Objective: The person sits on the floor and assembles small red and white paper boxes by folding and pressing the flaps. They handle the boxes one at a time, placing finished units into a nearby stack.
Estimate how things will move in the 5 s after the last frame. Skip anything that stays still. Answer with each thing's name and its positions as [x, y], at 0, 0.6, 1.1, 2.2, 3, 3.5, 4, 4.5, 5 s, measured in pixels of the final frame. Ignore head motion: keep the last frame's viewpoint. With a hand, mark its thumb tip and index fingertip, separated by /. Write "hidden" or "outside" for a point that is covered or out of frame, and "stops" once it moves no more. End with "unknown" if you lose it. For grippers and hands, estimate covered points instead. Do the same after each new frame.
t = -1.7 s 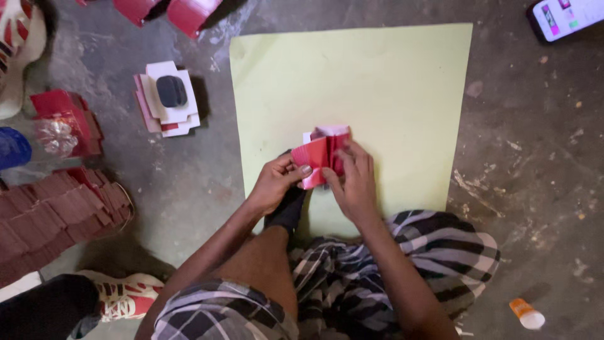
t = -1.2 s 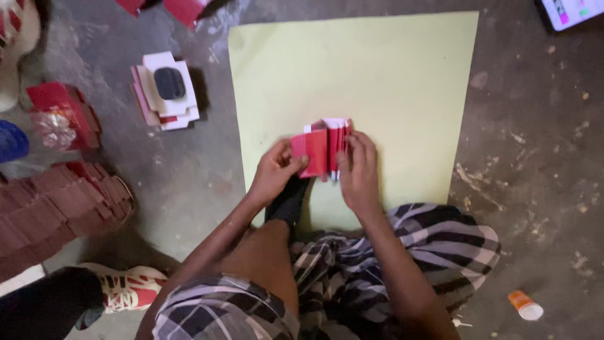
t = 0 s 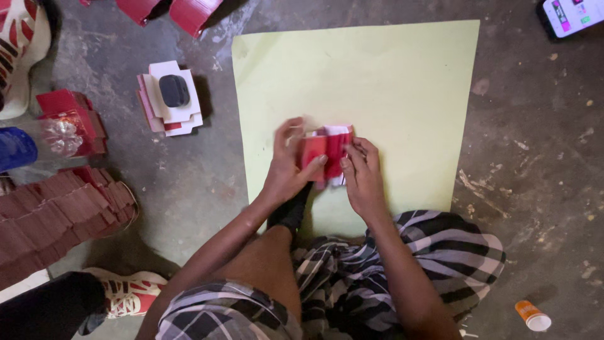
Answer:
left hand: [318, 155]/[304, 125] [314, 163]/[319, 157] [305, 169]/[305, 166] [307, 174]/[310, 172] stops
right hand: [345, 160]/[346, 147] [340, 179]/[324, 179] [329, 173]/[332, 163] [328, 167]/[360, 137] [332, 162]/[366, 131] [329, 164]/[366, 133] [331, 163]/[362, 131] [328, 167]/[361, 132] [333, 164]/[364, 132]

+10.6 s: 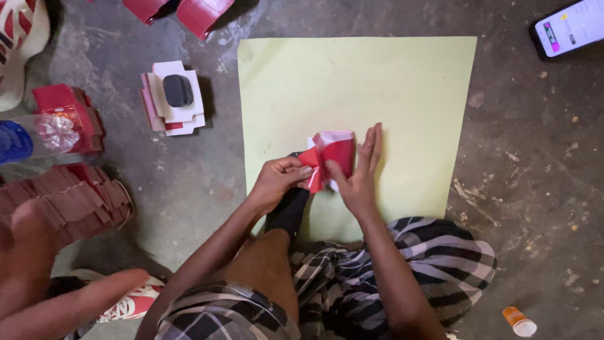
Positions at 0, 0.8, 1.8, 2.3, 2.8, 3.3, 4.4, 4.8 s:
red and white bundle of box blanks: [328, 160] [338, 160] [340, 164] [334, 161] [315, 165] [331, 168] outside outside
left hand: [309, 171]/[312, 171] [344, 188]/[354, 140] [343, 191]/[340, 129] [315, 153]/[314, 138] [305, 153]/[305, 162] [339, 186]/[349, 153] outside outside
right hand: [332, 162]/[375, 130] [348, 177]/[358, 184] [352, 151]/[352, 138] [368, 171]/[350, 167] [356, 169]/[329, 173] [348, 172]/[352, 159] outside outside

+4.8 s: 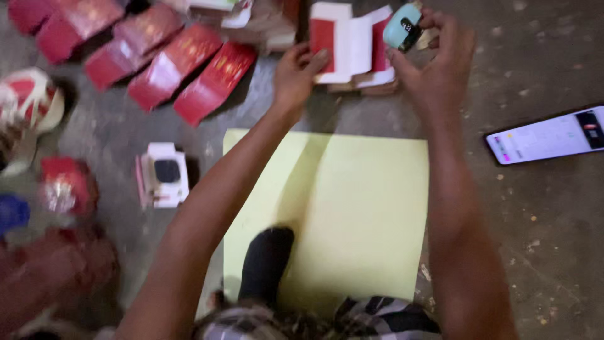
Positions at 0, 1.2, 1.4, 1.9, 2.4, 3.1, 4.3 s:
red and white bundle of box blanks: [341, 42] [357, 55] stops
red and white bundle of box blanks: [164, 175] [164, 175] [164, 175] [164, 175] [164, 175] [169, 156] [219, 167]
black earbud case: [167, 171] [167, 171] [167, 171] [167, 171] [167, 171] [171, 150] hidden
teal earbud case: [403, 27] [368, 47] stops
left hand: [325, 53]/[317, 45] [173, 193]/[168, 186] [135, 174]/[119, 167] [267, 211]/[275, 196] [278, 222]/[278, 198] [160, 140]/[145, 146] [185, 146]/[186, 136]
right hand: [386, 61]/[411, 25] [297, 253]/[304, 224] [289, 276]/[293, 262] [339, 228]/[333, 211] [306, 229]/[323, 202] [274, 212]/[280, 198] [324, 191]/[333, 179]

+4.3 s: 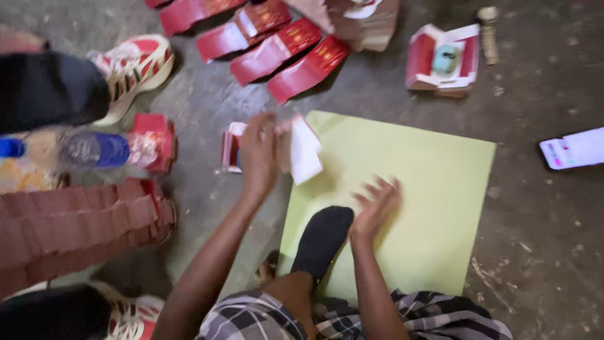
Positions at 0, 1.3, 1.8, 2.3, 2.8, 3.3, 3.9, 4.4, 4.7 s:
red and white bundle of box blanks: [300, 149] [376, 249] [391, 224] [381, 223] [371, 218] [367, 217] [355, 211] [348, 208] [356, 202]
left hand: [273, 127]/[274, 119] [371, 230]/[376, 220] [376, 224]/[383, 204] [357, 209]/[348, 184] [357, 224]/[364, 217] [352, 215]/[350, 203] [360, 222]/[359, 228] [352, 221]/[351, 217] [353, 220]/[355, 215]
right hand: [386, 187]/[392, 179] [378, 236]/[387, 221] [391, 225]/[399, 211] [387, 221]/[386, 213] [373, 233]/[369, 235] [375, 240]/[384, 229] [356, 242]/[356, 232] [382, 269]/[376, 263] [372, 235]/[373, 226]

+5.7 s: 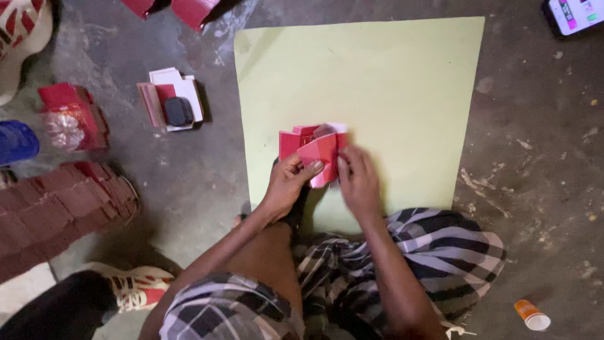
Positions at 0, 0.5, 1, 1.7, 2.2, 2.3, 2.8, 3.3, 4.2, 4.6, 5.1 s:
left hand: [317, 168]/[321, 161] [319, 167]/[322, 160] [321, 166]/[322, 163] [320, 167]/[323, 160] [319, 166]/[323, 159] [320, 169]/[323, 162] [321, 167]/[325, 161] [321, 168]/[324, 160] [319, 168]/[314, 170] stops
right hand: [339, 160]/[343, 150] [346, 159]/[353, 144] [335, 169]/[348, 147] [340, 160]/[344, 150] [334, 165]/[349, 146] [341, 159]/[346, 148] [334, 168]/[348, 149] [344, 160]/[353, 146] [352, 191]/[350, 179] [342, 166]/[349, 155] [342, 160]/[352, 147]

